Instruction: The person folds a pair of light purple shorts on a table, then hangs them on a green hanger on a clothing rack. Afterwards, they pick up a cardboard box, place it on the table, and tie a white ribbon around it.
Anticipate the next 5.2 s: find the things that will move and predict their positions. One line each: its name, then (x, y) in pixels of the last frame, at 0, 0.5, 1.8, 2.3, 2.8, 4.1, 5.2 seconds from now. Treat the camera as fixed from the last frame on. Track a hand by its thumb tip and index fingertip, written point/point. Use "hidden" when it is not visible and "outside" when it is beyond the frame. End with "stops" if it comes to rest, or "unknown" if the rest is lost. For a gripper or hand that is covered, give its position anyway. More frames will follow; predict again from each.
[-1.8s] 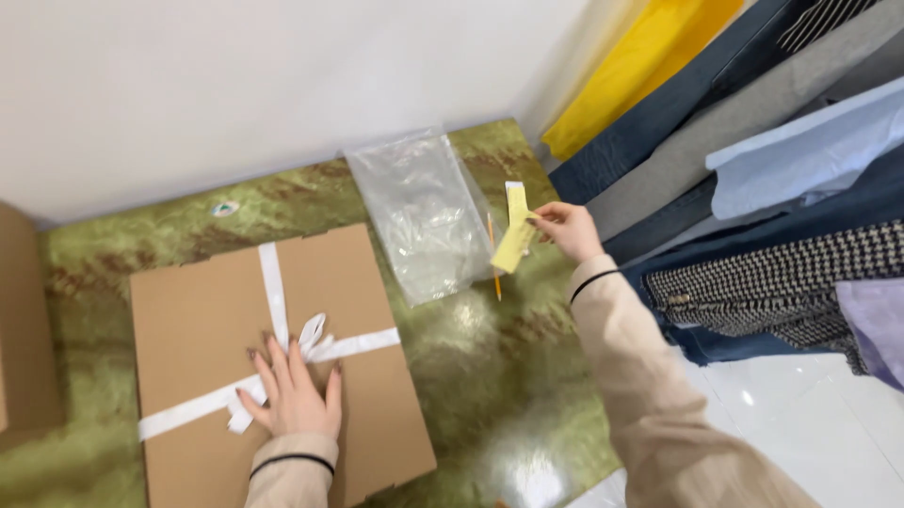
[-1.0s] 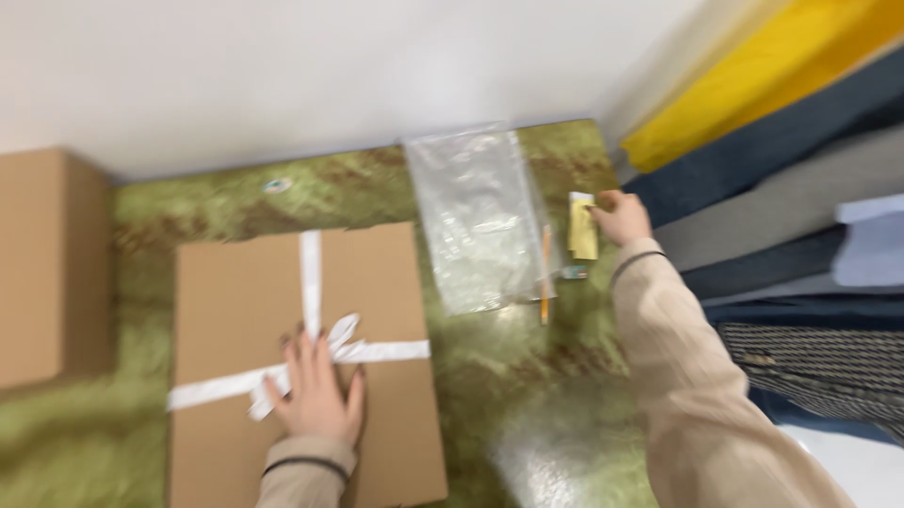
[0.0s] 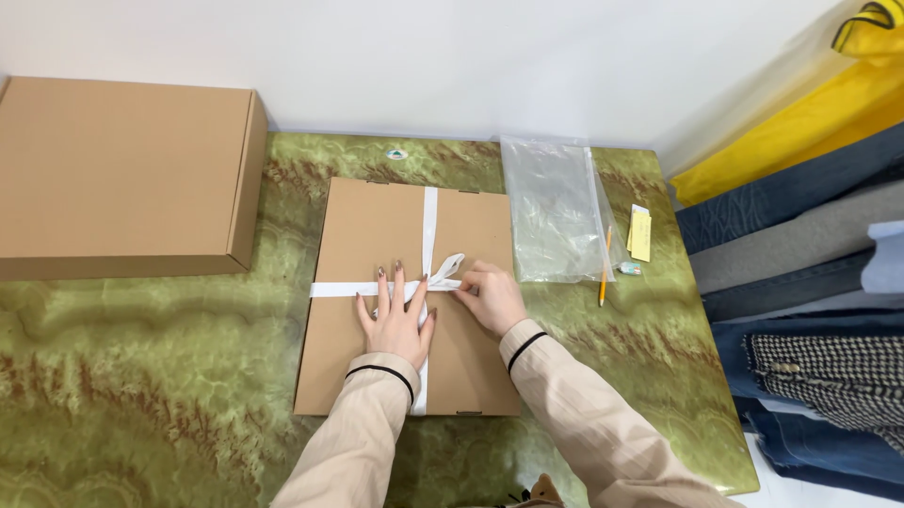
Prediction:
left hand: (434, 313)/(426, 280) (430, 312)/(423, 283) (369, 267)/(344, 232) (421, 317)/(414, 284) stops
right hand: (457, 294)/(464, 294) (568, 329)/(572, 328) (447, 304)/(451, 286) (430, 301)/(433, 291) stops

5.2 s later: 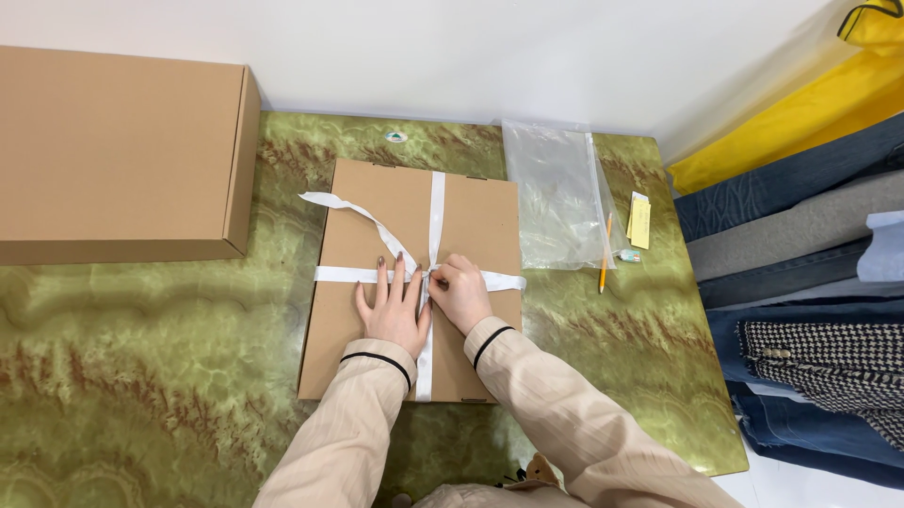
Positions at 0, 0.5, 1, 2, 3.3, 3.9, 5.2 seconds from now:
white ribbon: (428, 274) (429, 273) (431, 284) (428, 300) (429, 305) stops
left hand: (428, 305)/(420, 268) (430, 300)/(419, 265) (428, 298)/(417, 264) (416, 297)/(416, 268) (428, 313)/(419, 319) stops
right hand: (435, 280)/(435, 282) (440, 279)/(441, 280) (437, 291)/(440, 292) (434, 311)/(436, 316) (433, 318)/(435, 324) (445, 295)/(442, 294) (431, 304)/(431, 306)

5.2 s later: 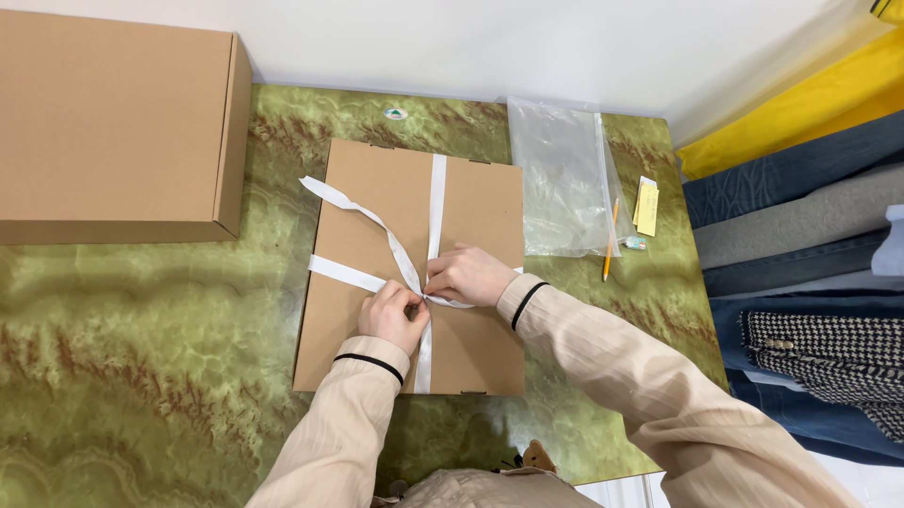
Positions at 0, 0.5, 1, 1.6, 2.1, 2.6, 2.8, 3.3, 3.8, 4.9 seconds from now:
white ribbon: (424, 295) (423, 296) (423, 294) (426, 280) (436, 280) (432, 273) (431, 273) (429, 276) (444, 260) (434, 275)
left hand: (421, 309)/(417, 307) (422, 308)/(417, 307) (421, 308)/(416, 307) (416, 310)/(410, 310) (427, 307)/(409, 295) (423, 292)/(419, 286) (419, 292)/(415, 287) (423, 294)/(424, 295) (430, 330)/(423, 342) (401, 300)/(392, 292)
right hand: (432, 293)/(431, 295) (426, 291)/(433, 296) (433, 292)/(434, 295) (455, 269)/(450, 266) (457, 260)/(453, 254) (468, 251)/(465, 245) (468, 249)/(464, 243) (442, 275)/(436, 267) (466, 192)/(467, 204) (471, 260)/(469, 257)

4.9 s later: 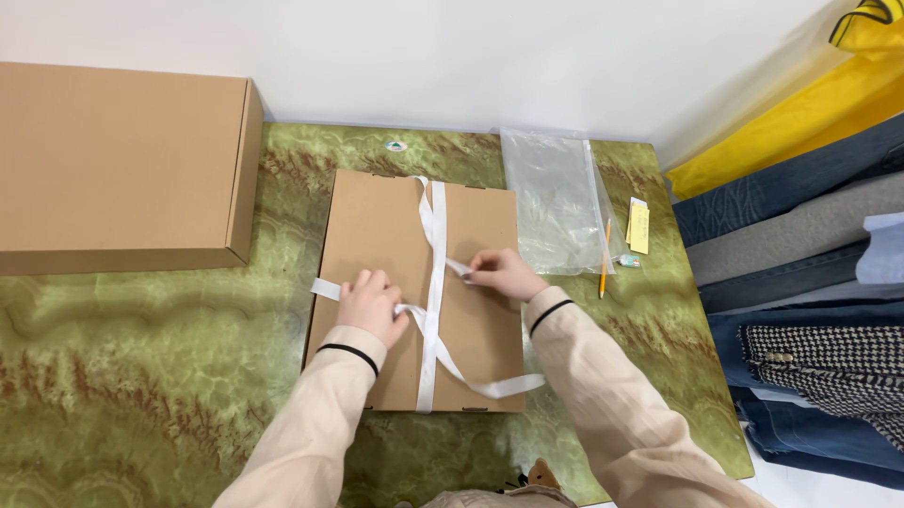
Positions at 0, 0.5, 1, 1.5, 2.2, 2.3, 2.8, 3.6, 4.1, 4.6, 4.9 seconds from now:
white ribbon: (434, 294) (435, 291) (434, 294) (437, 293) (424, 297) (427, 295) (444, 274) (507, 145) (559, 93) (526, 123) (470, 170)
left hand: (402, 318)/(394, 310) (150, 289)/(142, 290) (318, 313)/(306, 306) (442, 317)/(423, 324) (438, 319)/(412, 306) (433, 316)/(404, 298) (451, 303)/(457, 312) (464, 221)/(437, 140) (470, 178)/(505, 212) (506, 205)/(507, 247) (498, 185)/(498, 233)
right hand: (469, 278)/(467, 276) (617, 225)/(618, 227) (663, 230)/(682, 219) (467, 290)/(468, 294) (427, 298)/(425, 296) (430, 292)/(428, 293) (440, 251)/(442, 258) (520, 31)/(524, 76) outside outside (552, 114)/(527, 143)

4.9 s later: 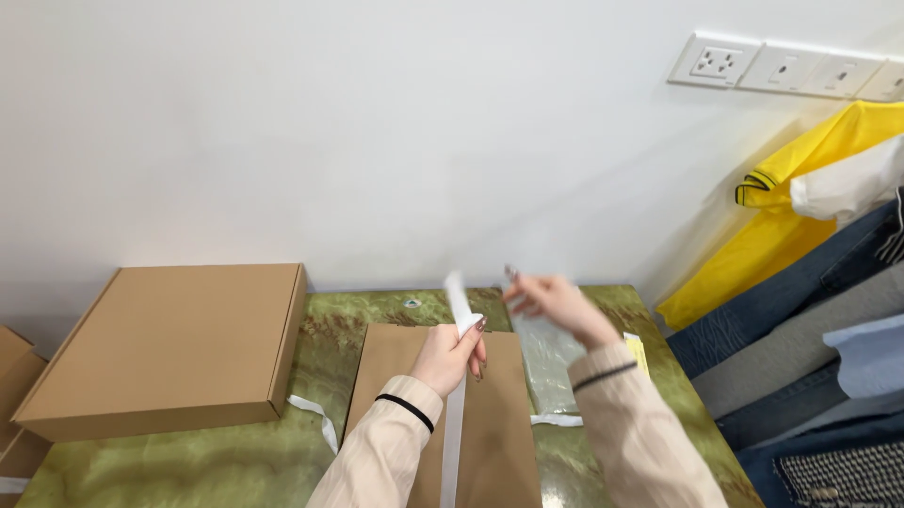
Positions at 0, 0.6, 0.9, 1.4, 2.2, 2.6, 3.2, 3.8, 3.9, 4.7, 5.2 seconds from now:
white ribbon: (463, 317) (439, 318) (464, 283) (468, 281) (481, 286) (518, 279) (572, 291) (466, 301) (466, 312) (477, 276) (530, 271)
left hand: (484, 327)/(489, 363) (491, 336)/(497, 368) (488, 353)/(488, 376) (485, 286)/(480, 336) (489, 314)/(483, 277) (495, 345)/(486, 371) (457, 358)/(439, 380) (460, 250)/(456, 283) (470, 256)/(469, 288) (540, 351)/(510, 289) (549, 341)/(539, 356)
right hand: (514, 276)/(503, 295) (460, 306)/(463, 333) (482, 267)/(469, 280) (478, 286)/(458, 287) (470, 292)/(477, 317) (544, 218)/(520, 245) (697, 227)/(676, 231) (504, 331)/(499, 338) (500, 326)/(495, 308) (470, 277)/(454, 264) (551, 224)/(504, 210)

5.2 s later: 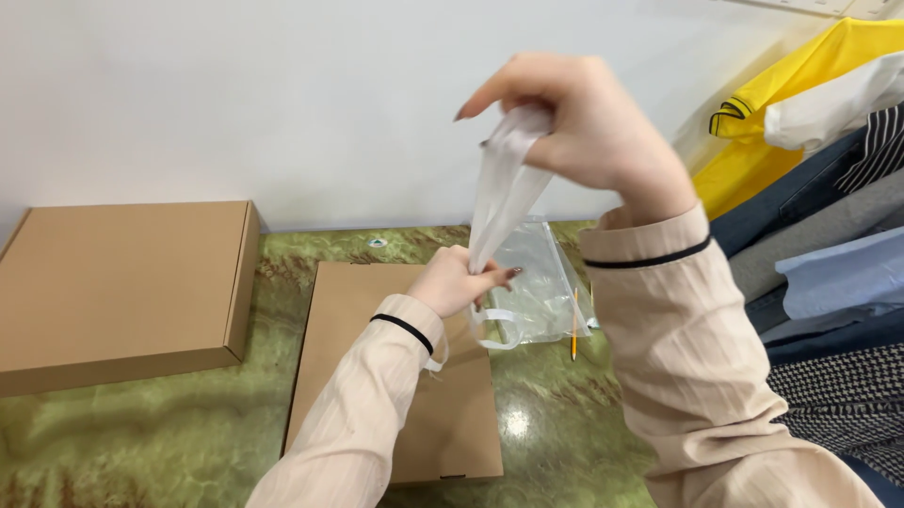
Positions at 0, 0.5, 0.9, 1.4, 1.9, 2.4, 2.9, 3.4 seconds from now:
white ribbon: (499, 198) (486, 233) (444, 287) (451, 308) (451, 313) (450, 320) (453, 330) (530, 329)
left hand: (517, 273)/(507, 290) (424, 263)/(425, 278) (449, 263)/(441, 270) (452, 260)/(452, 254) (400, 338)/(384, 290) (493, 367)/(481, 324) (478, 350)/(475, 361) (521, 367)/(509, 358)
right hand: (522, 139)/(468, 121) (596, 210)/(585, 177) (513, 320)/(511, 252) (425, 337)/(428, 336) (483, 321)/(482, 318) (442, 324)/(442, 319) (467, 318)/(468, 283) (512, 321)/(500, 325)

